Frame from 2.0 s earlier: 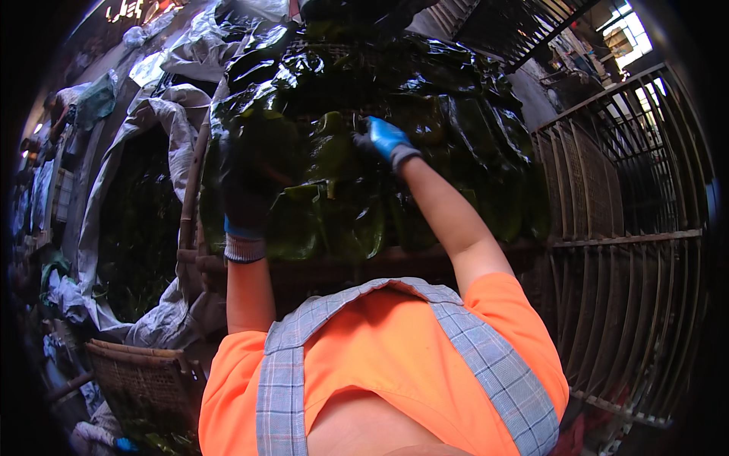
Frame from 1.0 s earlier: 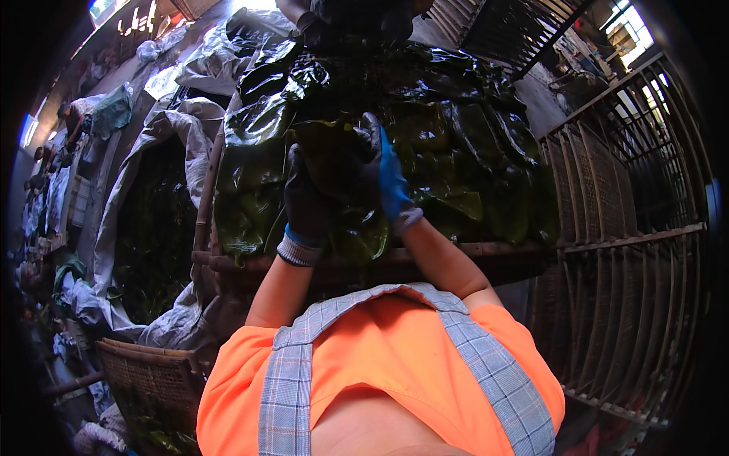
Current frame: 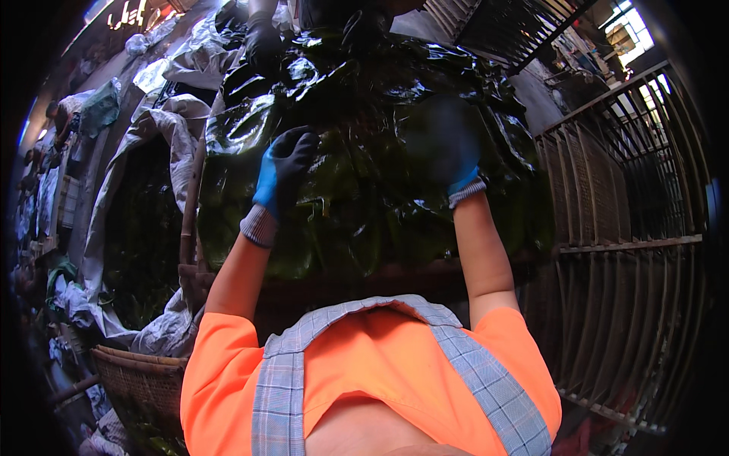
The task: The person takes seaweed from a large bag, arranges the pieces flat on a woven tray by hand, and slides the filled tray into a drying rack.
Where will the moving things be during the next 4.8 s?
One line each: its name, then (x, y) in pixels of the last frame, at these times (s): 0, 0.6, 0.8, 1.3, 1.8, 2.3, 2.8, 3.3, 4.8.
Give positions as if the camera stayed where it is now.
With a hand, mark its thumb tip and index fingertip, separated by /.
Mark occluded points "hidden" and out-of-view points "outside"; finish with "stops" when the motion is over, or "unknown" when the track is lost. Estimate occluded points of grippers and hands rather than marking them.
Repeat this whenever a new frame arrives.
broad glossy seaweed piece: hidden (330, 85) (287, 82) (230, 80) (247, 102) (346, 100) (375, 153) (381, 156) (381, 156)
olive seaweed piece with stem: hidden hidden hidden hidden hidden hidden hidden (318, 82) (313, 68)
left hand: (311, 137)/(313, 130) (316, 90)/(312, 90) (285, 82)/(287, 78) (244, 111)/(238, 86) (250, 139)/(235, 116) (297, 151)/(297, 138) (344, 174)/(357, 162) (323, 83)/(316, 84) (289, 97)/(304, 91)
right hand: (432, 127)/(435, 111) (429, 105)/(436, 92) (433, 100)/(441, 86) (323, 92)/(324, 81) (300, 84)/(304, 73) (399, 95)/(395, 77) (407, 152)/(396, 135) (393, 110)/(391, 105) (348, 91)/(337, 77)

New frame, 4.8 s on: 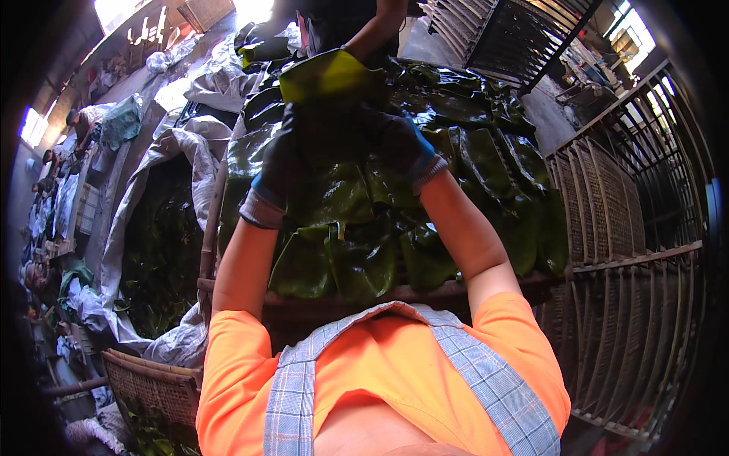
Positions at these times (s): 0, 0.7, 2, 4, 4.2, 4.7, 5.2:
woven bamboo tray: (385, 171) (385, 171) (385, 171) (385, 171) (385, 171) (373, 158) (384, 166)
olive seaweed piece with stem: (330, 97) (342, 177) (391, 180) (338, 186) stops
curled seaweed piece: hidden hidden hidden (382, 84) (371, 78) (375, 70) hidden
left hand: (309, 124)/(323, 119) (315, 201)/(332, 182) (361, 200)/(378, 182) (263, 118)/(262, 107) (222, 162)/(221, 152) (202, 261)/(211, 258) (226, 269)/(227, 256)
right hand: (363, 119)/(353, 106) (414, 169)/(411, 149) (403, 205)/(391, 181) (394, 78)/(403, 76) (386, 77)/(398, 77) (441, 70)/(450, 71) (553, 283)/(551, 283)

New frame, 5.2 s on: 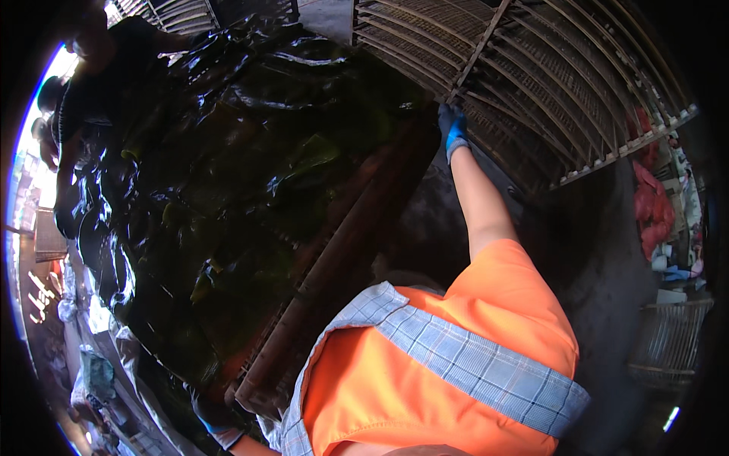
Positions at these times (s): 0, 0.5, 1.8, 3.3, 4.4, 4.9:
woven bamboo tray: (233, 188) (232, 170) outside hidden hidden hidden
left hand: (216, 385)/(206, 376) (199, 338)/(188, 334) (177, 114)/(170, 96) (411, 106)/(417, 110) outside/(306, 451) (246, 411)/(249, 410)
right hand: (440, 102)/(439, 104) (401, 98)/(403, 96) outside (396, 8)/outside (170, 417)/(167, 421) (197, 375)/(204, 370)

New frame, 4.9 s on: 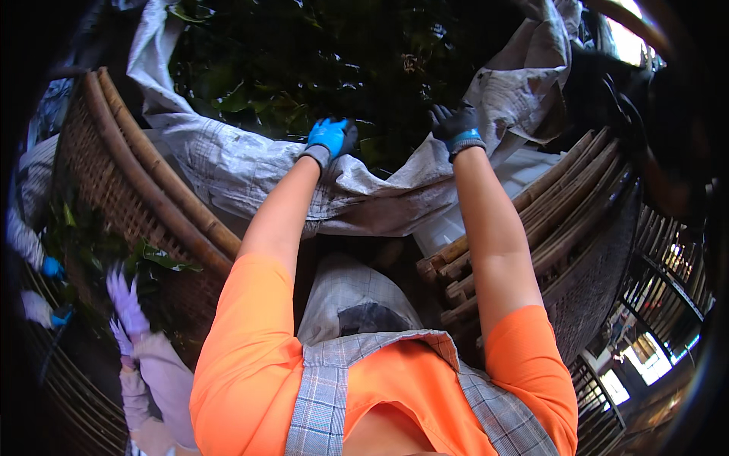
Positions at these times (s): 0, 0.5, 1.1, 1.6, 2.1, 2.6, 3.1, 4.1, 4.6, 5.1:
bunch of wet seaweed: hidden hidden (350, 180) (378, 168) (352, 148) (375, 150) (390, 100) (546, 341) (556, 338) (556, 338)
small dark seaweed piece: hidden hidden hidden hidden hidden hidden hidden hidden (522, 372) (532, 407)
left hand: (355, 129)/(348, 124) (303, 208)/(309, 219) (289, 148)/(257, 156) (360, 171)/(339, 158) (296, 140)/(292, 136) (380, 160)/(388, 155) (394, 109)/(403, 106) (554, 310)/(575, 303) (526, 340)/(536, 341) (536, 408)/(544, 400)
right hand: (453, 97)/(443, 101) (432, 163)/(441, 165) (438, 164)/(429, 166) (398, 158)/(385, 168) (408, 141)/(396, 143) (384, 152)/(374, 152) (400, 101)/(385, 100) (539, 367)/(540, 362) (532, 373)/(540, 372) (534, 408)/(538, 408)

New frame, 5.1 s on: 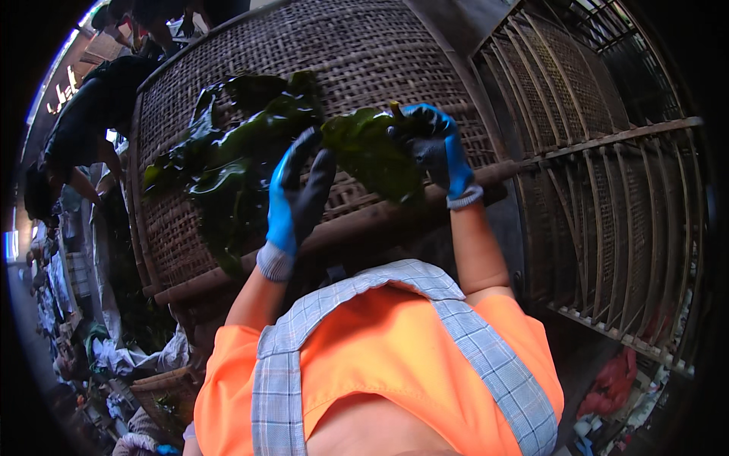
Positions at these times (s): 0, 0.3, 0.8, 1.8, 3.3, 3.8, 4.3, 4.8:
small dark seaweed piece: (374, 148) (440, 109) (422, 130) (467, 136) stops
small green seaweed piece: hidden hidden hidden hidden (404, 104) (431, 53) (445, 80) (440, 77)
left hand: (326, 159)/(316, 138) (401, 137)/(404, 110) (414, 130)/(418, 119) (279, 166)/(263, 157) (387, 109)/(389, 97) (415, 49)/(430, 52) (425, 79)/(412, 87) (206, 195)/(208, 191)
right hand: (396, 134)/(396, 121) (438, 146)/(429, 145) (473, 120)/(462, 107) (409, 97)/(403, 77) (409, 80)/(386, 69) (452, 55)/(446, 50) (463, 74)/(465, 73) (246, 173)/(230, 172)

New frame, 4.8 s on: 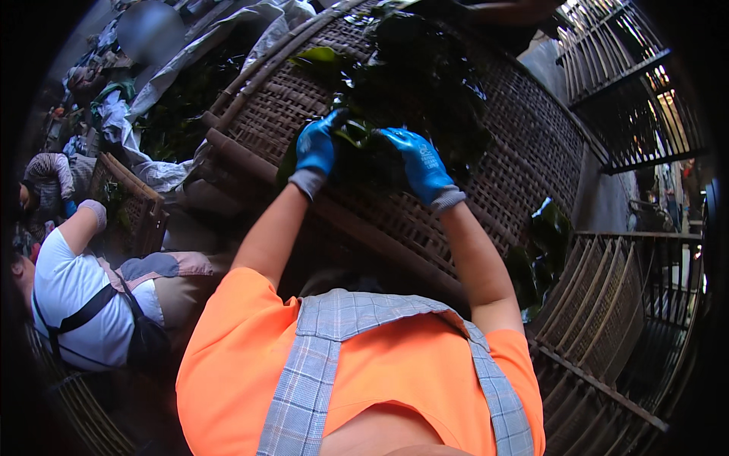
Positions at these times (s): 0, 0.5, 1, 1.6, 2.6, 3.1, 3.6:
wide green seaweed piece: (355, 148) (340, 84) (464, 193) (505, 251) (467, 232) stops
long seaweed piece: hidden hidden (482, 121) (482, 121) (456, 127) (522, 122) (510, 149)
left hand: (339, 120)/(341, 119) (312, 65)/(334, 53) (454, 140)/(473, 147) (476, 226)/(494, 227) (407, 185)/(410, 175) (451, 127)/(440, 92) (476, 154)/(488, 144)
right hand: (391, 148)/(382, 133) (410, 116)/(424, 89) (499, 222)/(502, 201) (526, 256)/(527, 238) (475, 124)/(473, 124) (544, 118)/(540, 105) (539, 95)/(537, 85)

